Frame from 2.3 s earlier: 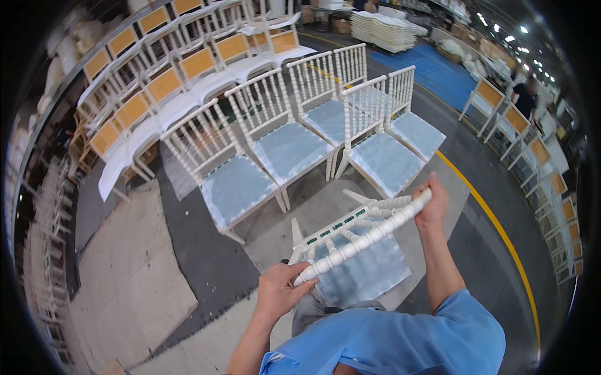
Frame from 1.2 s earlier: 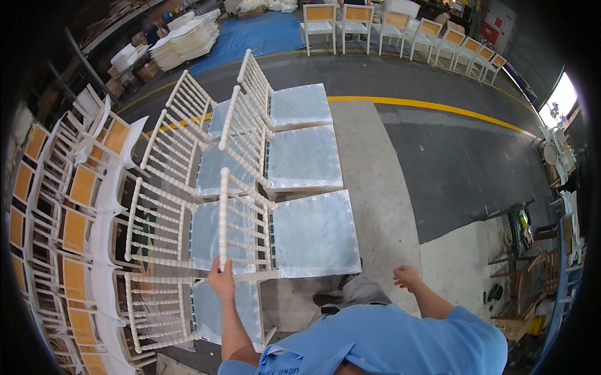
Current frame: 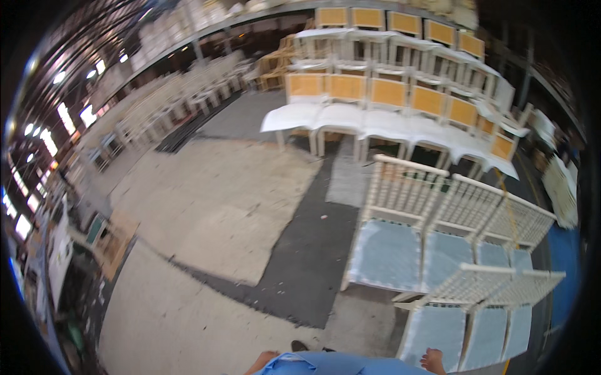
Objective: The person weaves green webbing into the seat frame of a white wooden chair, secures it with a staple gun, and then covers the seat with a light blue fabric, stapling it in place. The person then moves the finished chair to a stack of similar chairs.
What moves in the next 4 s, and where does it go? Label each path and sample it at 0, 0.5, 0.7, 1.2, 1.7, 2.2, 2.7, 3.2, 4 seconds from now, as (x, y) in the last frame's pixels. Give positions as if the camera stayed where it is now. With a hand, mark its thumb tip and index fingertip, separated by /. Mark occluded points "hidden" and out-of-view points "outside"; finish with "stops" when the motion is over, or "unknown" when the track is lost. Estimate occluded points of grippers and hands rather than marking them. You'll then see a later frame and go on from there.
left hand: (292, 350)/(287, 342) (225, 242)/(226, 243) (211, 235)/(211, 239) (196, 197)/(197, 204) (191, 133)/(192, 136) (200, 131)/(200, 135) (207, 102)/(208, 104) (226, 100)/(226, 102) (245, 83)/(246, 84)
right hand: (426, 352)/(426, 353) (343, 277)/(346, 281) (336, 231)/(339, 236) (274, 151)/(276, 153) (258, 157)/(261, 159) (256, 105)/(256, 106) (247, 117)/(248, 120) (268, 89)/(269, 91) (283, 77)/(283, 79)

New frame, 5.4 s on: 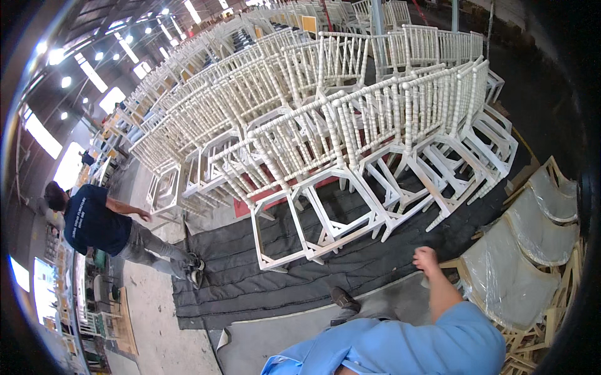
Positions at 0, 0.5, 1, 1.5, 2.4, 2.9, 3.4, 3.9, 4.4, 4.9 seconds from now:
white seatless chair frame: (327, 187) (327, 187) (330, 186) (320, 191) (177, 345) (186, 355) outside outside outside hidden
white seatless chair frame: (266, 204) (266, 204) (266, 204) (266, 204) (266, 204) (282, 193) (283, 198) (271, 210) (245, 253) (194, 305)
left hand: (288, 351)/(291, 354) (256, 184)/(254, 181) (292, 125)/(282, 123) (276, 125)/(261, 124) unknown
right hand: (415, 250)/(414, 251) (355, 238)/(356, 245) (363, 230)/(364, 238) (364, 249)/(365, 252) (331, 311)/(330, 309) (268, 160)/(270, 152) (254, 159)/(251, 150) (243, 175)/(238, 164) (192, 237)/(185, 229) (139, 302)/(134, 296)

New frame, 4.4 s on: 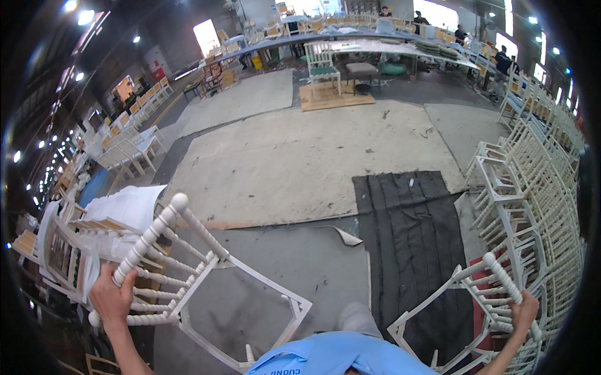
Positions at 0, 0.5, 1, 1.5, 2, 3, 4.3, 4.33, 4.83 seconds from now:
white seatless chair frame: (202, 291) (171, 205) (176, 144) (186, 107) (192, 93) (198, 80) (200, 72) stops
white seatless chair frame: (462, 314) (404, 225) (337, 135) (306, 103) (286, 88) (262, 64) (242, 59) (242, 58) (246, 61)
left hand: (133, 272)/(115, 279) (123, 184)/(108, 190) (143, 133)/(133, 136) (160, 97)/(151, 97) unknown
right hand: (512, 304)/(521, 297) (442, 188)/(450, 181) (351, 97)/(358, 92) (303, 73)/(308, 68) (283, 64)/(287, 60) (261, 48)/(262, 46) (242, 48)/(243, 47) stops

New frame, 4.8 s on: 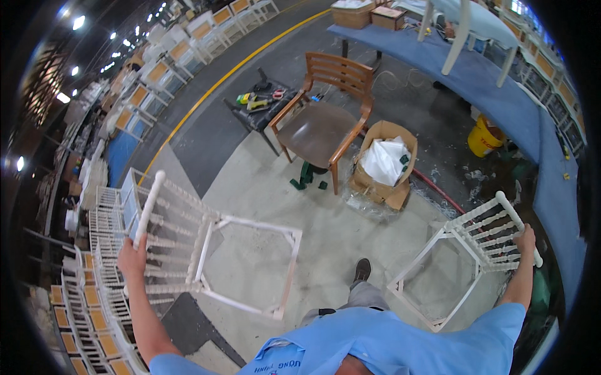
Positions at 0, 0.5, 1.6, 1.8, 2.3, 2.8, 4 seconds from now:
white seatless chair frame: (211, 253) (233, 223) (253, 236) (250, 232) stops
white seatless chair frame: (462, 258) (455, 239) stops
left hand: (144, 241)/(131, 251) (164, 239)/(159, 252) (187, 262)/(181, 251) (175, 263)/(180, 255) (159, 259)/(163, 263) (155, 160)/(158, 160) (181, 125)/(185, 122)
right hand: (513, 231)/(524, 211) (445, 239)/(452, 226) (258, 273)/(257, 279) (266, 267)/(273, 272) (204, 237)/(217, 241) (207, 242)/(215, 243) (227, 93)/(231, 89)

